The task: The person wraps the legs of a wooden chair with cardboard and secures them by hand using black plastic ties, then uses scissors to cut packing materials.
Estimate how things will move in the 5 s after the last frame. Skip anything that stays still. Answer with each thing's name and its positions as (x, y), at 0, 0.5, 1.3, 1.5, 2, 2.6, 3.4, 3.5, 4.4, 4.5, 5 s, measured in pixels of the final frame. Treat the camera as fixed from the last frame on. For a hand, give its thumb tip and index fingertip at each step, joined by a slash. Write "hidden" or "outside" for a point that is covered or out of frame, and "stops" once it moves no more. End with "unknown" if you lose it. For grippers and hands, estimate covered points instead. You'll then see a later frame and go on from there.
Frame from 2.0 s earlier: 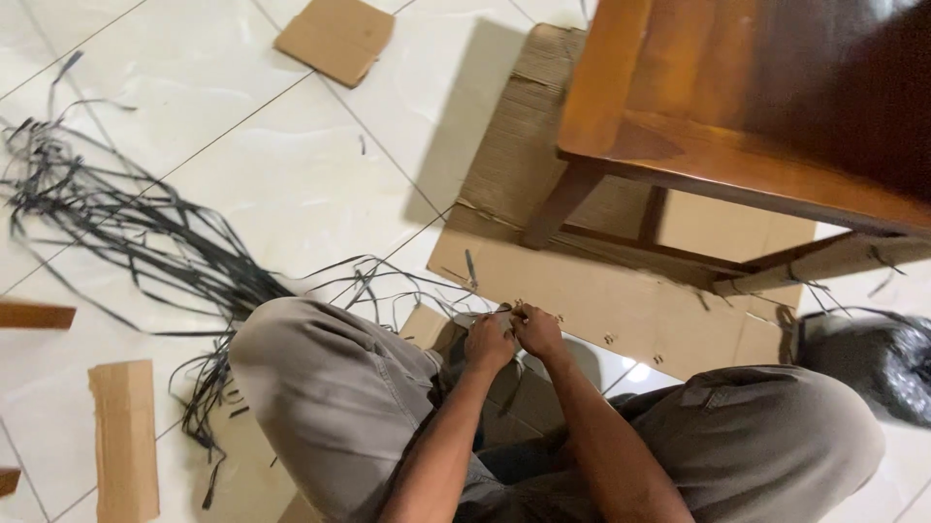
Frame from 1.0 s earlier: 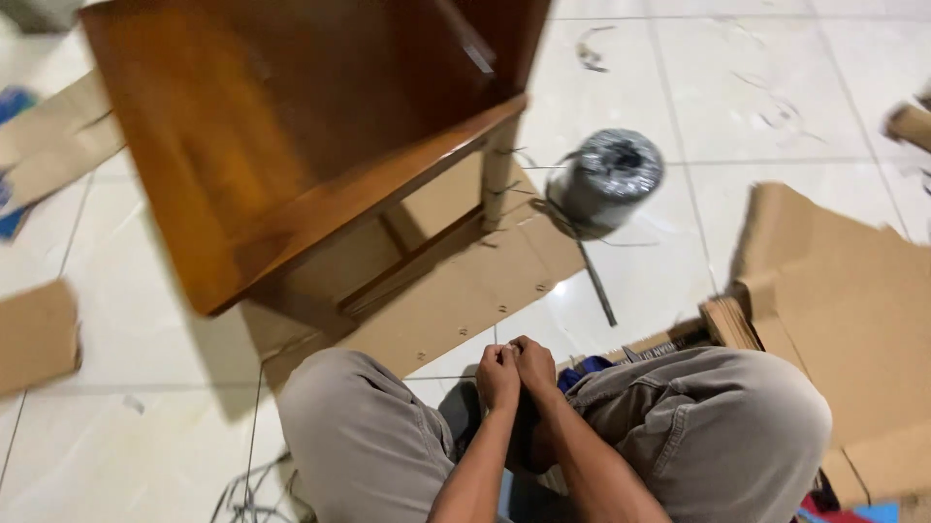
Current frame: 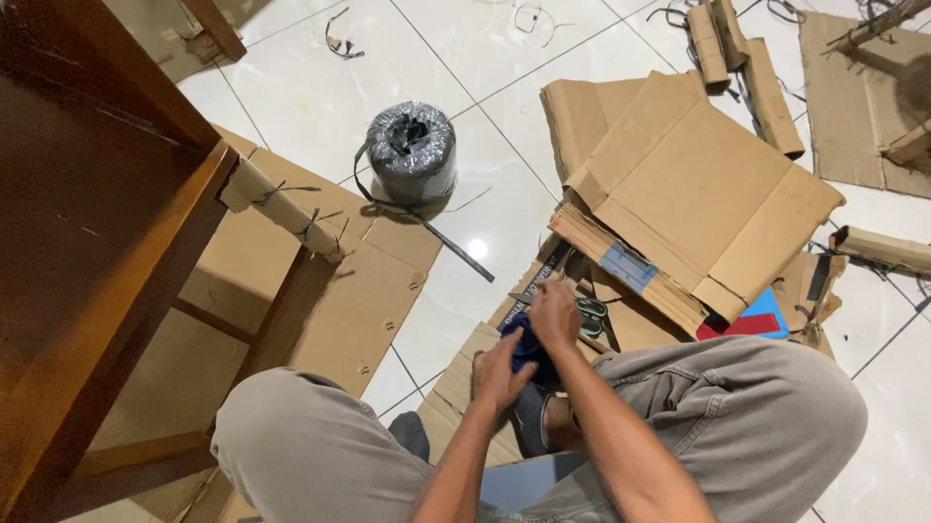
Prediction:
curled cardboard strip with blue label: (628, 269) (628, 269) (562, 278) (533, 281) (511, 268) (515, 286) (493, 293) (488, 292) (497, 295) (493, 303) (491, 314)
dark blue cloth: (527, 349) (535, 366) (549, 393) stops
ribbed corrugated cardboard piece: hidden hidden hidden hidden (573, 280) (573, 280) (573, 280) (573, 280) (573, 280) (573, 280) (595, 281)
left hand: (529, 364)/(519, 330) (558, 398)/(544, 406) (534, 326)/(534, 324) (526, 312)/(519, 312) (508, 281)/(517, 285) (526, 294)/(502, 283) (481, 308)/(470, 288) (477, 308)/(466, 289) (487, 317)/(468, 292) (485, 324)/(467, 300) (485, 336)/(471, 315)
right hand: (541, 295)/(537, 289) (538, 325)/(536, 316) (554, 323)/(547, 300) (534, 326)/(523, 307) (530, 304)/(519, 296) (532, 304)/(534, 294) (514, 312)/(512, 296) (508, 310)/(510, 291) (583, 317)/(580, 306) (585, 320)/(588, 309) (612, 316)/(618, 298)

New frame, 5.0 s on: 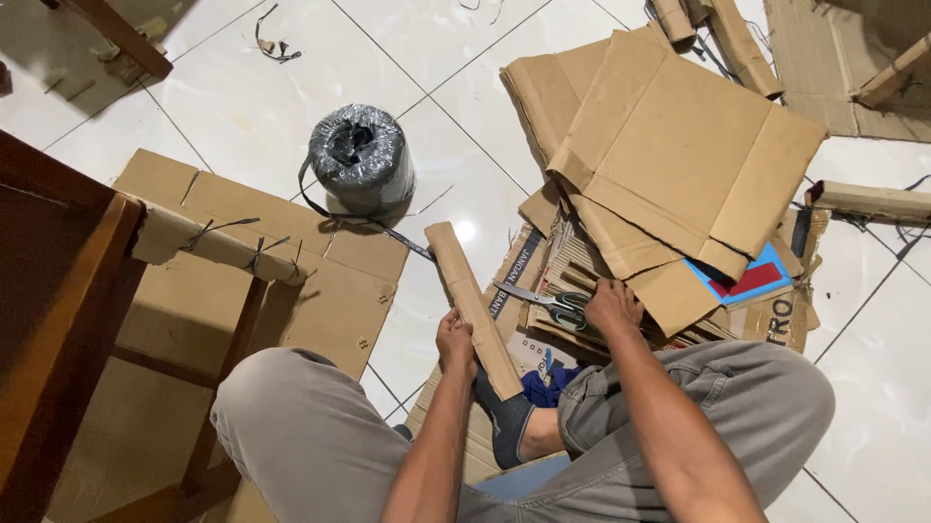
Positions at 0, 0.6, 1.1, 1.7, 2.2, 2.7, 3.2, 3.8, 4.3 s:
curled cardboard strip with blue label: (474, 309) (482, 306) (456, 311) (449, 305) (443, 306) (440, 291) (410, 315) (329, 387) (307, 415)
ribbed corrugated cardboard piece: (575, 273) (568, 282) (570, 277) (565, 270) (556, 267) (511, 268) stops
left hand: (470, 331)/(455, 310) (501, 329)/(483, 332) (489, 327)/(478, 335) (475, 332)/(463, 331) (464, 333)/(447, 330) (440, 331)/(436, 316) (400, 336)/(383, 325) (316, 392)/(322, 399) (280, 422)/(299, 435)
right hand: (597, 302)/(604, 282) (554, 321)/(553, 304) (550, 296)/(540, 283) (571, 294)/(567, 282) (568, 274)/(560, 271) (472, 274)/(475, 256) (405, 301)/(401, 288) (362, 382)/(340, 363) (345, 387)/(329, 381)

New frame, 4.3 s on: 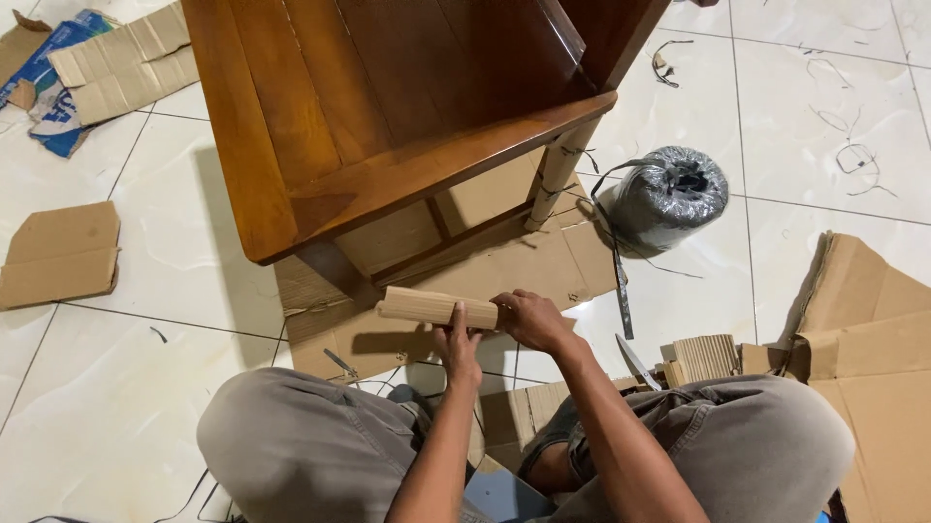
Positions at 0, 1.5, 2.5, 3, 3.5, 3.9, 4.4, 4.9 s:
wooden chair: (407, 87) (407, 87) (405, 70) (425, 56) (439, 70) (449, 71) stops
curled cardboard strip with blue label: (465, 311) (353, 248) (349, 253) (393, 234) (442, 259) (445, 260) (444, 263) (435, 263)
large flat cardboard mat: (436, 247) (436, 247) (436, 247) (418, 205) (427, 218) (434, 218) (409, 208) (409, 208)
left hand: (462, 296)/(439, 317) (365, 255)/(331, 235) (365, 258)/(362, 247) (405, 223)/(392, 226) (447, 256)/(446, 259) (426, 250)/(432, 231) (466, 261)/(428, 232) (453, 271)/(410, 245)
right hand: (505, 321)/(497, 307) (358, 270)/(368, 266) (382, 194)/(406, 155) (417, 140)/(443, 107) (497, 162)/(518, 136) (475, 242)/(461, 237) (467, 254)/(458, 255) (459, 269)/(452, 273)

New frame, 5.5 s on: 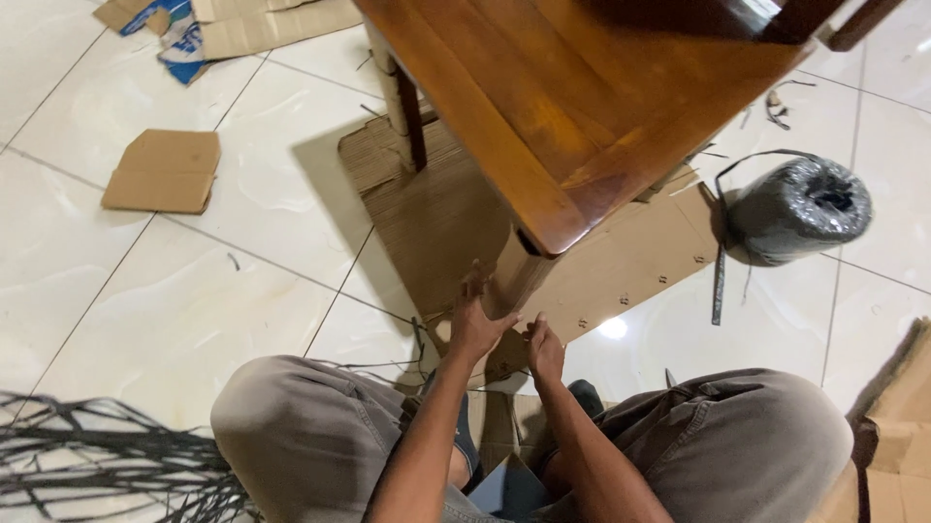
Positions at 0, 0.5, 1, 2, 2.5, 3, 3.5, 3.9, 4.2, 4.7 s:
curled cardboard strip with blue label: (516, 276) (507, 255) (507, 255) (507, 255) (507, 255) (507, 255) (507, 255) (507, 255) (512, 247) (507, 261)
thin black plastic tie: hidden hidden (360, 357) (351, 350) (367, 333) (393, 324) (403, 305) (466, 312) (516, 317) (547, 311)
left hand: (521, 313)/(483, 263) (420, 340)/(402, 325) (354, 369)/(332, 362) (315, 348)/(304, 346) (357, 337)/(349, 330) (384, 362)/(382, 353) (368, 362)/(362, 352) (449, 287)/(424, 271) (529, 274)/(485, 230) (541, 263)/(507, 240)
right hand: (542, 317)/(528, 330) (448, 355)/(456, 356) (404, 367)/(406, 360) (389, 342)/(391, 340) (374, 315)/(366, 318) (386, 313)/(390, 310) (401, 291)/(405, 295) (452, 314)/(452, 317) (511, 316)/(505, 316) (555, 310)/(551, 301)

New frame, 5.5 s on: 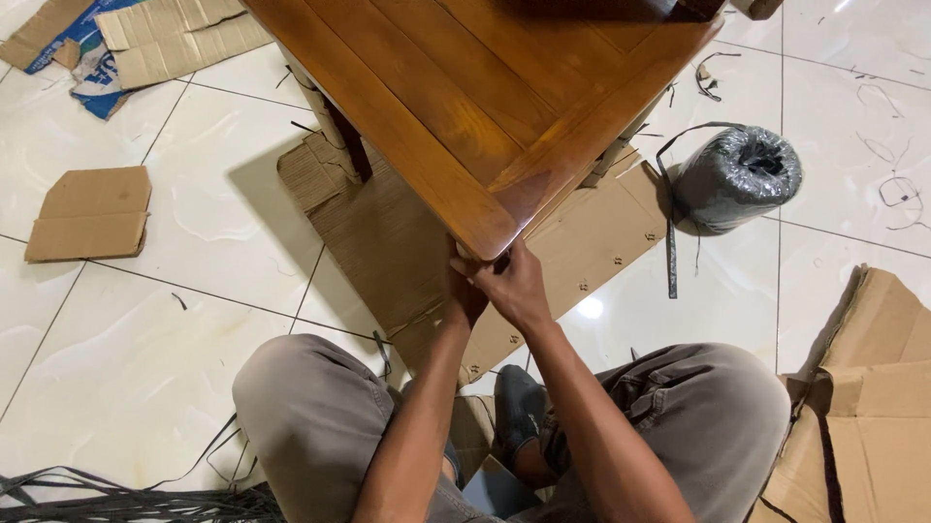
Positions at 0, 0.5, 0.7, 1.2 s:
thin black plastic tie: (495, 267) (456, 250) (456, 247) (437, 223)
left hand: (466, 243)/(465, 224) (459, 263)/(469, 242) (465, 245)/(464, 216) (456, 223)/(451, 231)

